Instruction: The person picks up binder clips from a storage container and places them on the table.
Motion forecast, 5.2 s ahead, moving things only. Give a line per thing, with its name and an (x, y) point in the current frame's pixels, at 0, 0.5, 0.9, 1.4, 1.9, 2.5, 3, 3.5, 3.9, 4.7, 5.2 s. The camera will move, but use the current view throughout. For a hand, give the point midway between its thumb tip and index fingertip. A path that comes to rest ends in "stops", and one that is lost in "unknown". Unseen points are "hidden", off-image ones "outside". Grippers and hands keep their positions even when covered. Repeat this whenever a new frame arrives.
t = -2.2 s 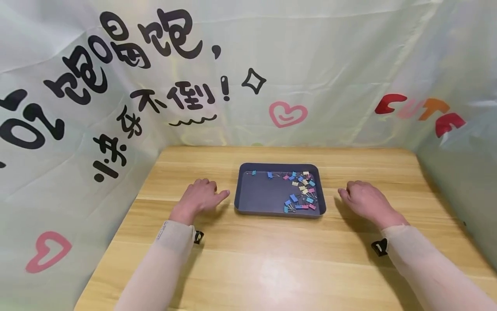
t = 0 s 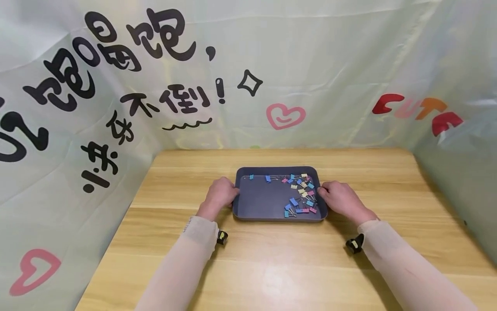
right hand: (325, 192) (312, 177) (306, 184) (307, 189) (307, 188) (308, 186) (308, 186) (306, 184) (305, 177) (303, 187) (303, 190)

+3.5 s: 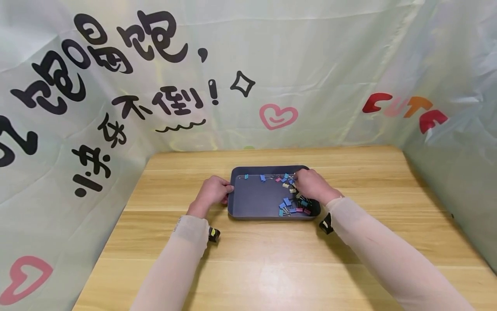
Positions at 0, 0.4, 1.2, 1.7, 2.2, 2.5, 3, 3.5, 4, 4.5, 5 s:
yellow binder clip: hidden hidden hidden hidden (292, 176) (315, 178) (289, 225) (285, 231) stops
right hand: (300, 183) (299, 176) (297, 186) (297, 189) (302, 179) (322, 182) (298, 227) (293, 234) (294, 234) (291, 184) (282, 189)

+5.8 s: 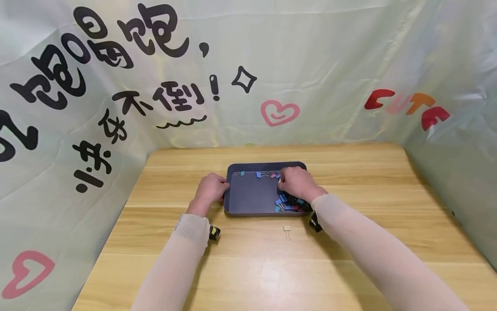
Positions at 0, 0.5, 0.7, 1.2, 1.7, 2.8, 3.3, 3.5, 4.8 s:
yellow binder clip: hidden (295, 189) (297, 217) (297, 228) stops
yellow binder clip: (296, 192) (296, 192) (296, 192) (296, 192) (296, 192) hidden hidden hidden (308, 223)
right hand: (287, 186) (301, 196) (304, 221) (306, 234) (304, 232) (306, 191) (305, 190) (303, 190) (318, 228)

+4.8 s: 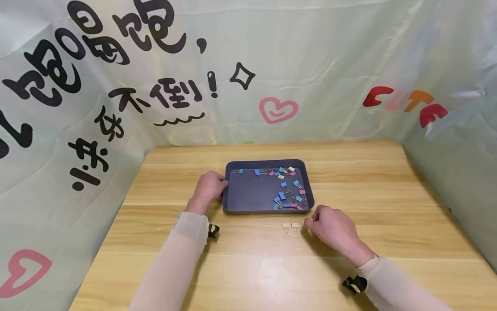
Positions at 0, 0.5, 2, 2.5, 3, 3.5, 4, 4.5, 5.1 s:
yellow binder clip: (281, 177) (281, 177) (281, 177) (281, 177) (281, 179) (289, 182) (298, 186) (308, 189) (316, 224)
right hand: (317, 225) (312, 230) (288, 176) (287, 178) (286, 180) (285, 181) (290, 182) (315, 193) (325, 228)

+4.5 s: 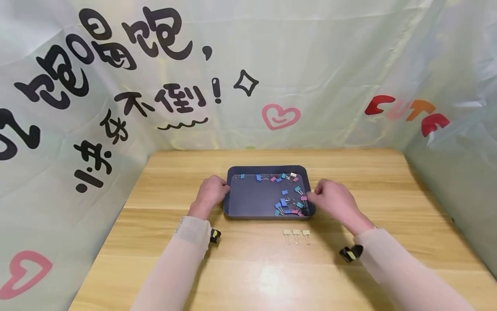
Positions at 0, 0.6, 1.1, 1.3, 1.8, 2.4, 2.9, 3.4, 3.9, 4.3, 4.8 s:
yellow binder clip: (309, 194) (317, 230) stops
yellow binder clip: (294, 175) (294, 175) (294, 175) (294, 175) (294, 175) hidden hidden hidden hidden (334, 221) (330, 231)
right hand: (316, 198) (326, 233) (326, 235) (328, 226) (304, 180) (295, 182) (293, 184) (292, 184) (311, 186) (342, 221) (340, 234)

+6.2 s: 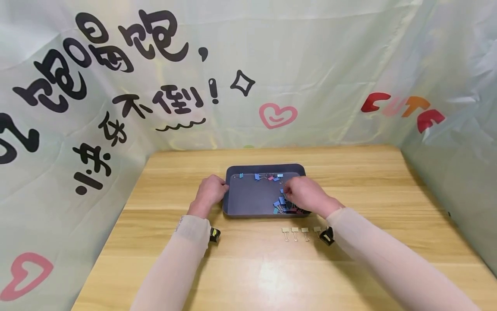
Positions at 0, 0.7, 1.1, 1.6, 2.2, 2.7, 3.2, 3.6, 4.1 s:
right hand: (291, 197) (291, 196) (291, 196) (289, 195) (296, 184) (323, 187) (322, 187) (325, 185) (293, 190)

